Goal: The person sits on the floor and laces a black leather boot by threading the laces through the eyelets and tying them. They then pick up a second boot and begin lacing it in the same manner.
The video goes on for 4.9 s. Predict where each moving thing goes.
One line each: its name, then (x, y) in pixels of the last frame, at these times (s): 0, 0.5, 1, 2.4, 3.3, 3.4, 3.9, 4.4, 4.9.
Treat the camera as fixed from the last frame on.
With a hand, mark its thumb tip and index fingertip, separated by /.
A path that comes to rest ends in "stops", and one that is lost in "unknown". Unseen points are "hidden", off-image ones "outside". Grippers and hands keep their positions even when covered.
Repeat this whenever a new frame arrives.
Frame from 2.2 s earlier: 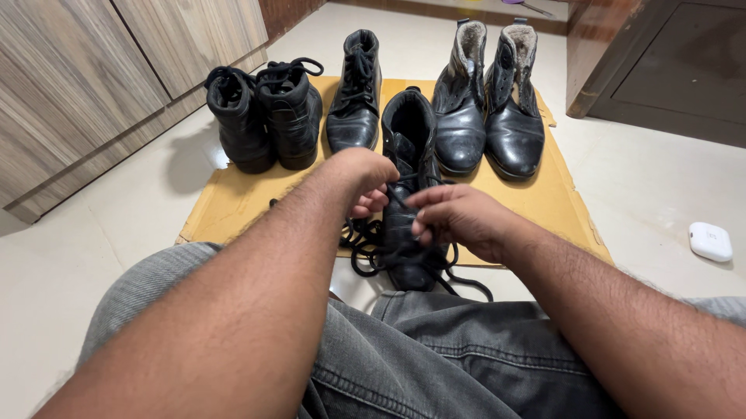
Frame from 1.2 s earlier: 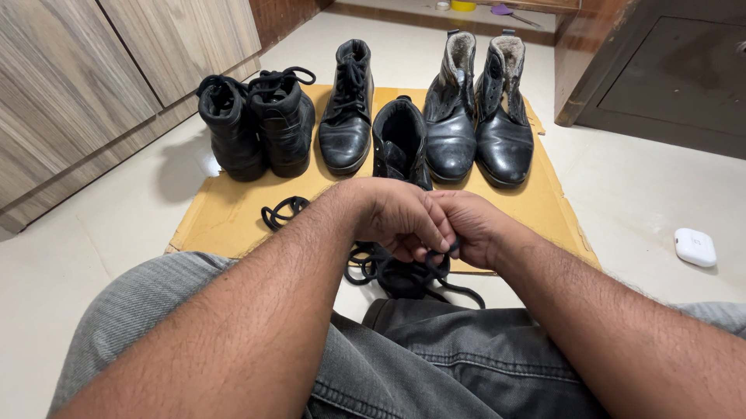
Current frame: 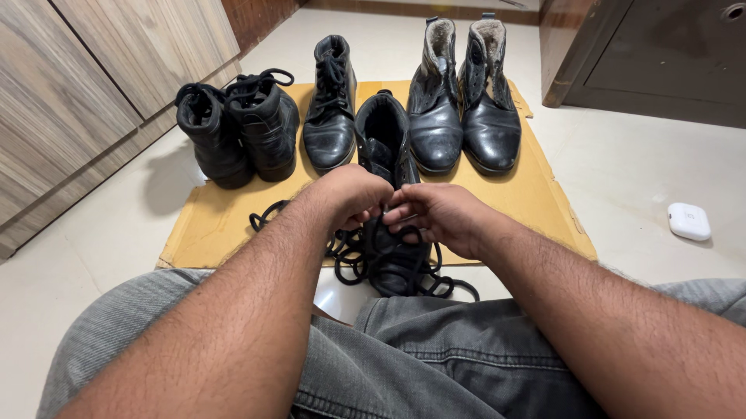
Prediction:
black leather ankle boot: (389, 180) (389, 180) (389, 180) (389, 195) (386, 199) (386, 199) (386, 199) (386, 199) (385, 192)
black shoelace: (387, 242) (389, 243) (392, 246) (352, 222) (355, 159) (351, 154) (381, 194) (339, 207) (283, 206)
left hand: (385, 202)/(381, 207) (389, 213)/(384, 213) (396, 223)/(391, 223) (349, 158)/(349, 165) (353, 119)/(354, 128) (346, 110)/(349, 119) (395, 174)/(389, 185) (318, 187)/(312, 187) (303, 180)/(297, 176)
right hand: (406, 189)/(393, 203) (389, 199)/(377, 205) (390, 210)/(379, 199) (392, 276)/(391, 229) (379, 198)/(376, 196) (372, 229)/(364, 219) (388, 185)/(376, 182) (392, 206)/(375, 171) (381, 244)/(419, 168)

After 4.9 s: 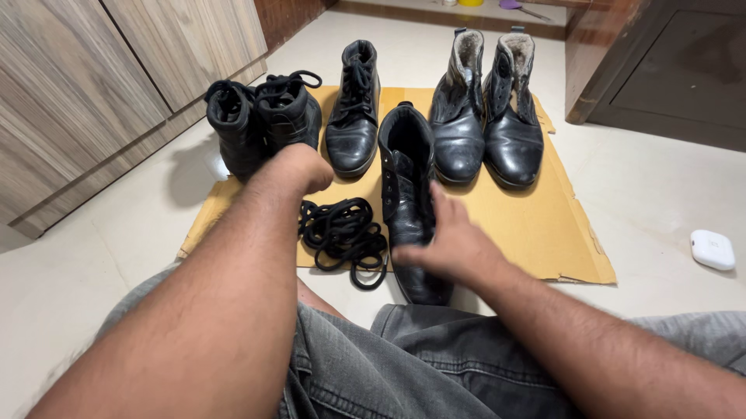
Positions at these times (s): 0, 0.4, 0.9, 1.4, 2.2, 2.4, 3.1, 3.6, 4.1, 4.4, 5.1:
black leather ankle boot: (411, 200) (415, 199) (407, 163) (397, 114) (391, 90) (385, 83) (394, 87) stops
black leather ankle boot: (353, 112) (353, 112) (353, 112) (353, 112) (353, 112) (353, 112) (328, 99) (330, 117) (360, 151) (384, 178) (393, 203)
left hand: (328, 183)/(322, 178) (403, 240)/(389, 247) (403, 199)/(395, 193) (393, 172)/(395, 164) (384, 160)/(374, 149) (352, 156)/(346, 159) (313, 147)/(308, 163) (321, 158)/(307, 171) (399, 218)/(395, 217) (384, 223)/(375, 215) (405, 220)/(386, 212)
right hand: (402, 251)/(444, 177) (408, 263)/(456, 204) (401, 252)/(423, 190) (390, 208)/(391, 174) (381, 159)/(380, 131) (370, 148)/(368, 117) (327, 179)/(325, 161) (338, 208)/(335, 186) (415, 246)/(395, 215) (431, 276)/(418, 243) (435, 303)/(417, 294)

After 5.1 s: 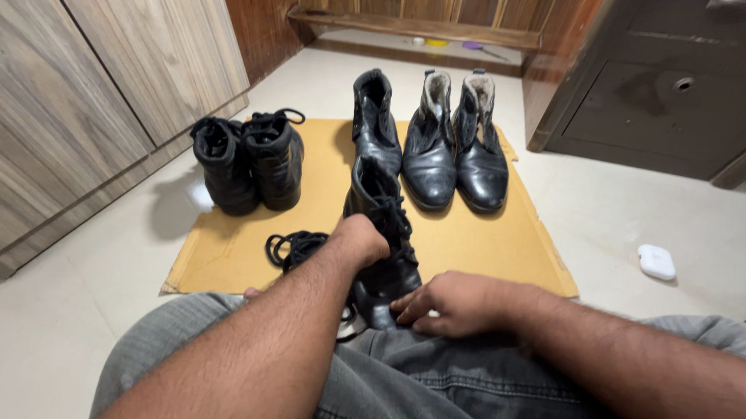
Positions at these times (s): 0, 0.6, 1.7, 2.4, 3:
black leather ankle boot: (382, 239) (397, 254) stops
black shoelace: (396, 223) (409, 241) (409, 238) (419, 251) (424, 246)
left hand: (393, 253)/(375, 245) (399, 275)/(395, 266) (406, 228)/(404, 224) (399, 226)/(392, 234) (438, 273)/(427, 281)
right hand: (425, 332)/(407, 324) (413, 239)/(416, 232) (413, 234)/(421, 238) (427, 296)/(435, 289) (428, 225)/(415, 249)

